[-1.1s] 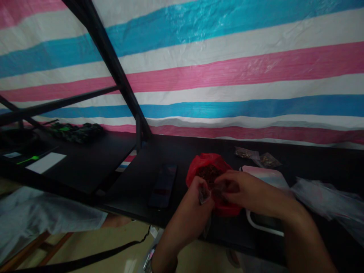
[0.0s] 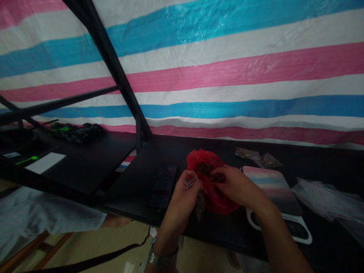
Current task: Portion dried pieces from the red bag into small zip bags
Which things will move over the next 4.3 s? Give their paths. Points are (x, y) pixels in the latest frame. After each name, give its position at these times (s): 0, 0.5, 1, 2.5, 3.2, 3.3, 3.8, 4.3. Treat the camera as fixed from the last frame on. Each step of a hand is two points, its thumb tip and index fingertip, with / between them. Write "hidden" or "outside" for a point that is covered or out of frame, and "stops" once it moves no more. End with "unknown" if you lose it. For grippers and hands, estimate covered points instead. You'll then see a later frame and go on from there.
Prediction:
small clear zip bag: (196, 193) (182, 182) (206, 177) (203, 176) (205, 187) (205, 187) (207, 172) (212, 171)
small clear plastic scoop cup: (217, 177) (207, 178) (216, 161) hidden hidden hidden hidden hidden
left hand: (205, 181)/(197, 179) (198, 175)/(189, 174) (214, 170)/(208, 167) (215, 181)/(202, 162) (201, 177)/(200, 168) (201, 177)/(199, 167) (203, 171)/(202, 162) (199, 167)/(203, 167)
right hand: (216, 183)/(207, 177) (210, 176)/(205, 174) (218, 161)/(215, 157) (211, 182)/(207, 185) (209, 174)/(205, 173) (210, 174)/(206, 172) (214, 168)/(211, 166) (220, 161)/(219, 162)

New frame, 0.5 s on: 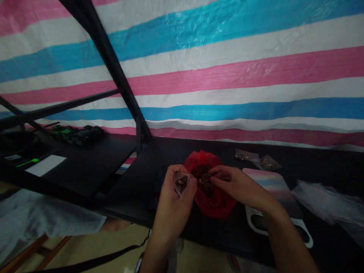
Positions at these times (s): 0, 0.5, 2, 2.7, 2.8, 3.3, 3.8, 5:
small clear zip bag: (182, 184) (205, 179) (202, 178) (205, 189) (204, 189) (207, 174) (211, 173) (211, 178)
small clear plastic scoop cup: (207, 180) (215, 163) hidden hidden hidden hidden hidden hidden
left hand: (198, 177)/(188, 177) (214, 172)/(207, 170) (215, 184)/(202, 164) (200, 179)/(200, 170) (200, 179)/(199, 169) (202, 173)/(201, 164) (198, 169)/(202, 170) (209, 167)/(207, 169)
right hand: (210, 178)/(205, 176) (217, 164)/(214, 159) (210, 184)/(207, 188) (208, 177)/(205, 175) (209, 176)/(206, 174) (213, 171)/(211, 168) (219, 164)/(218, 164) (216, 166)/(216, 150)

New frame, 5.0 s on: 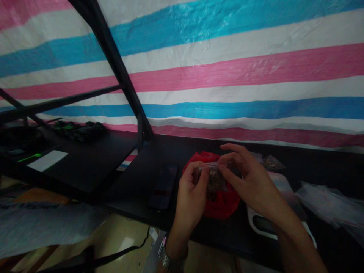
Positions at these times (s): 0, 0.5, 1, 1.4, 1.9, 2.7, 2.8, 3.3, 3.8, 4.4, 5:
small clear zip bag: (213, 177) (214, 178) (212, 177) (208, 180) (268, 174) (271, 189) (271, 189) (271, 189) (271, 188) (226, 173) (213, 188)
left hand: (212, 165)/(209, 167) (214, 166)/(212, 168) (210, 165)/(210, 168) (206, 167)/(208, 170) (199, 165)/(200, 157) (178, 166)/(185, 167) (179, 166)/(184, 167) (188, 168)/(191, 171) (187, 168)/(191, 171) (230, 173)/(231, 178) (214, 173)/(210, 185)
right hand: (219, 165)/(219, 149) (216, 168)/(216, 154) (216, 167)/(217, 152) (214, 171)/(213, 159) (273, 160)/(273, 153) (295, 170)/(285, 169) (294, 170)/(283, 168) (287, 170)/(278, 169) (277, 172)/(271, 176) (227, 176)/(231, 175) (206, 184)/(214, 179)

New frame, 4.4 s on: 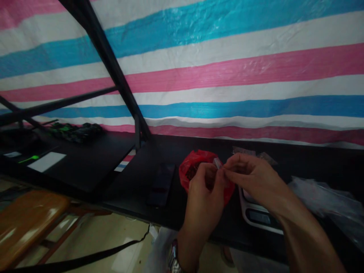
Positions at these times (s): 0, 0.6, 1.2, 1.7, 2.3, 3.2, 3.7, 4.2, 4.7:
small clear zip bag: (219, 170) (207, 184) (209, 175) (205, 168) (211, 164) (210, 171) (208, 171) (206, 173) (264, 179)
left hand: (222, 169)/(223, 174) (206, 170)/(204, 181) (198, 168)/(199, 176) (181, 163)/(183, 161) (190, 173)/(194, 170) (198, 164)/(207, 161) (200, 165)/(204, 166) (201, 165)/(205, 169) (191, 160)/(193, 152)
right hand: (219, 172)/(223, 171) (199, 180)/(207, 176) (214, 158)/(215, 155) (210, 165)/(209, 160) (214, 161)/(216, 160) (216, 163)/(218, 165) (213, 164)/(213, 165) (209, 167)/(209, 167) (259, 164)/(259, 169)

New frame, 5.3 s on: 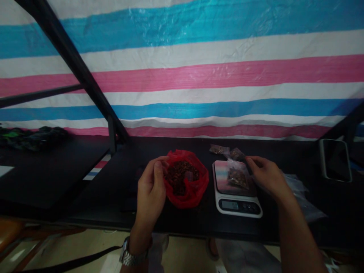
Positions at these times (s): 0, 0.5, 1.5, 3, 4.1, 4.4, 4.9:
small clear zip bag: (238, 176) (238, 175) (200, 190) (179, 178) (143, 180) (153, 185) (157, 185)
small clear plastic scoop cup: (189, 176) (189, 176) hidden hidden (188, 177) (188, 172) (176, 178)
left hand: (160, 159)/(169, 160) (165, 163)/(175, 166) (196, 173)/(197, 186) (170, 172)/(173, 177) (158, 170)/(154, 173) (165, 179)/(162, 186) (166, 180)/(164, 184)
right hand: (246, 159)/(242, 160) (241, 158)/(238, 160) (194, 168)/(186, 178) (184, 175)/(179, 172) (189, 180)/(185, 177) (189, 172)/(189, 169) (178, 176)/(176, 174)

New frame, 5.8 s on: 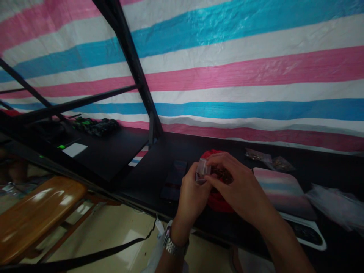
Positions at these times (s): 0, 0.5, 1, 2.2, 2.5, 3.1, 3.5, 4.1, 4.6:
small clear zip bag: (200, 176) (192, 176) (189, 174) (188, 175) (196, 176) (190, 172) (218, 180) (281, 190) (281, 190)
small clear plastic scoop cup: (204, 167) (213, 176) (214, 173) (206, 177) (216, 166) (213, 173) (215, 175) (217, 179) (220, 183)
left hand: (216, 175)/(211, 172) (204, 174)/(201, 173) (202, 172)/(198, 171) (203, 173)/(197, 172) (205, 174)/(203, 175) (202, 167)/(198, 166) (239, 184)/(217, 170) (228, 167)/(222, 161) (209, 165)/(206, 163)
right hand: (207, 174)/(203, 169) (215, 177)/(214, 176) (216, 169)/(216, 170) (209, 175)/(209, 179) (218, 164)/(219, 165) (214, 171)/(214, 170) (226, 170)/(224, 173) (301, 170)/(297, 169) (298, 170)/(289, 172)

